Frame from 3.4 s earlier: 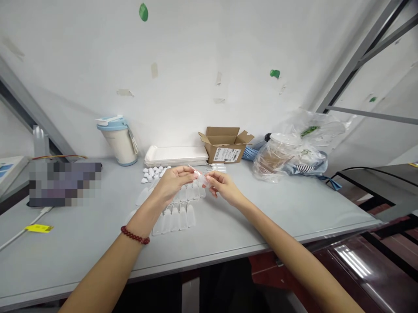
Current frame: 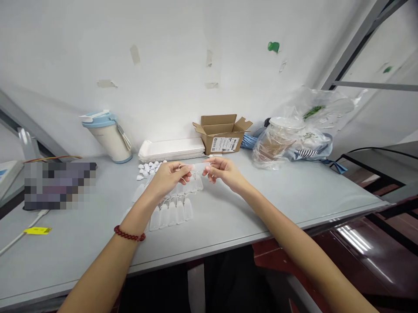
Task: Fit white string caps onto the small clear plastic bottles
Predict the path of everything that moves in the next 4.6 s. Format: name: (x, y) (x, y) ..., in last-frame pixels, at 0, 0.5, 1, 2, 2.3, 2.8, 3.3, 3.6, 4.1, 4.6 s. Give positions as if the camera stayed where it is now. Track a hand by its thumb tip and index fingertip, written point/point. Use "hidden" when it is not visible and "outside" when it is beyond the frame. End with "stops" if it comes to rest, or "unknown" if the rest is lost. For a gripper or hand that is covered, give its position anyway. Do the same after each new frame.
small clear plastic bottle: (200, 170) (201, 169) (200, 172) (201, 170) (199, 172) (201, 173) (218, 165) (218, 168) stops
white string cap: (192, 169) (192, 169) (192, 172) (195, 172) (192, 171) (194, 176) (211, 165) (212, 168) stops
left hand: (195, 166)/(192, 173) (197, 167)/(194, 170) (195, 169)/(190, 182) (200, 168)/(198, 181) (198, 168)/(195, 183) (200, 178)/(192, 191) (149, 166)/(154, 160) (138, 178)/(144, 171) (139, 182)/(146, 178) (147, 173)/(153, 170)
right hand: (205, 167)/(204, 164) (206, 165)/(206, 168) (205, 166)/(207, 172) (208, 160)/(213, 174) (204, 166)/(204, 169) (204, 166)/(210, 173) (218, 163)/(220, 161) (220, 169)/(221, 166) stops

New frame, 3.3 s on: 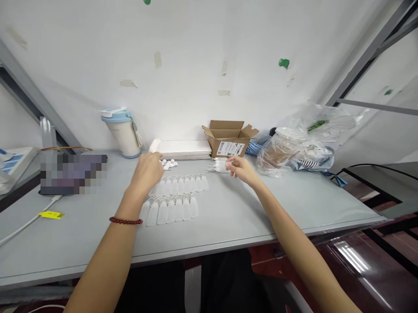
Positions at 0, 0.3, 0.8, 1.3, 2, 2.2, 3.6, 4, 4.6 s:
small clear plastic bottle: (204, 183) (204, 183) (204, 183) (204, 183) (204, 183) (205, 184) (206, 176) (203, 176) (206, 172)
white string cap: hidden hidden hidden (159, 167) (190, 169) (191, 169) (196, 167) (197, 167) (199, 169)
left hand: (160, 163)/(164, 157) (147, 173)/(153, 167) (147, 177)/(154, 174) (156, 170)/(161, 167) (189, 170)/(193, 169) (190, 170)/(194, 170) (200, 167)/(196, 165) (201, 167)/(198, 165) (202, 170)/(200, 168)
right hand: (225, 165)/(226, 164) (225, 172)/(226, 169) (227, 173)/(227, 170) (224, 174)/(225, 170) (211, 179)/(209, 179) (207, 184)/(204, 185) (207, 182)/(202, 184) (207, 187)/(202, 189) (213, 167)/(211, 169)

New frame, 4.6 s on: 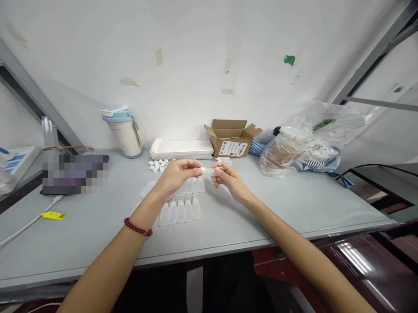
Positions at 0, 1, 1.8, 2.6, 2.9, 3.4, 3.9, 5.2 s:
left hand: (204, 171)/(203, 169) (207, 172)/(202, 165) (207, 173)/(203, 168) (210, 170)/(207, 182) (210, 171)/(207, 181) (207, 166)/(202, 183) (210, 171)/(203, 179) (210, 173)/(197, 185)
right hand: (216, 168)/(214, 170) (216, 167)/(213, 174) (215, 168)/(213, 175) (218, 164)/(217, 175) (217, 164)/(219, 177) (214, 168)/(213, 172) (215, 167)/(218, 179) (212, 173)/(216, 182)

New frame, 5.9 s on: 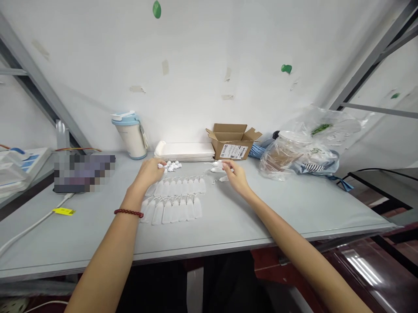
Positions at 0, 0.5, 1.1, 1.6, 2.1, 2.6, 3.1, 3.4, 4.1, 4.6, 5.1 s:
small clear plastic bottle: (202, 186) (202, 186) (204, 186) (203, 184) (202, 185) (204, 180) stops
white string cap: hidden hidden (164, 168) (185, 168) (197, 171) (199, 175) stops
left hand: (162, 168)/(165, 165) (161, 175)/(168, 173) (163, 169)/(168, 169) (187, 169)/(189, 172) (200, 169)/(198, 172) (201, 174)/(201, 175) (203, 174)/(202, 172) (206, 174)/(203, 173) (204, 174)/(200, 171) (204, 173)/(204, 173) (205, 178)/(205, 177)
right hand: (224, 164)/(220, 165) (225, 172)/(222, 171) (203, 190)/(200, 187) (204, 186)/(201, 182) (208, 186)/(200, 184) (209, 186)/(205, 183) (209, 179)/(210, 176) (209, 178)/(211, 174) (206, 181)/(205, 178) (210, 176)/(206, 176) (213, 171)/(210, 174)

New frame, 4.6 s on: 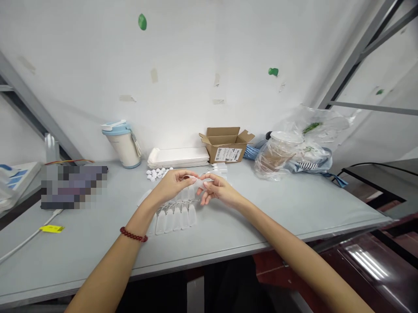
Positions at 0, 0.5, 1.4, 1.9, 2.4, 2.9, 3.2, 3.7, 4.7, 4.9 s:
small clear plastic bottle: (201, 184) (202, 184) (203, 181) (205, 182) (207, 183) (206, 180) (207, 181) (207, 183) (220, 170) (220, 171)
white string cap: (196, 180) (195, 182) (197, 181) (198, 183) (202, 185) (200, 183) (202, 183) (202, 185) (214, 171) (211, 172)
left hand: (198, 179)/(199, 178) (199, 184)/(200, 183) (202, 177)/(198, 192) (203, 181)/(201, 191) (203, 188)/(199, 191) (204, 180)/(200, 193) (205, 185)/(198, 193) (201, 186)/(199, 190) (158, 186)/(169, 180) (161, 187)/(174, 181)
right hand: (204, 182)/(201, 182) (207, 177)/(205, 180) (208, 177)/(207, 178) (208, 176)/(207, 180) (209, 174)/(213, 184) (210, 174)/(207, 179) (209, 175)/(209, 182) (209, 174)/(209, 182) (218, 173)/(218, 167) (218, 174)/(218, 167)

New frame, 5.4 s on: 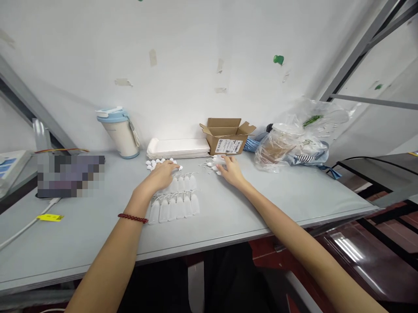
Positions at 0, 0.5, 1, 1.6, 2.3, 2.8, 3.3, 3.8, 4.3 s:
small clear plastic bottle: (193, 183) (194, 183) (196, 182) (201, 178) (201, 169) (200, 168) (203, 171) (204, 176) (203, 175)
white string cap: (180, 168) (188, 171) (190, 171) (191, 167) (194, 165) (193, 171) (196, 169) stops
left hand: (166, 175)/(179, 168) (174, 178)/(189, 172) (177, 178)/(191, 173) (178, 173)/(189, 168) (197, 166)/(196, 165) (197, 171)/(194, 168) (198, 171)/(200, 165) (196, 173)/(200, 169) (201, 170)/(200, 172)
right hand: (217, 164)/(220, 157) (198, 184)/(192, 179) (198, 181)/(193, 182) (203, 178)/(200, 180) (209, 176)/(206, 176) (204, 176)/(208, 174) (203, 178)/(209, 174) (205, 181)/(203, 172) (205, 177)/(203, 171)

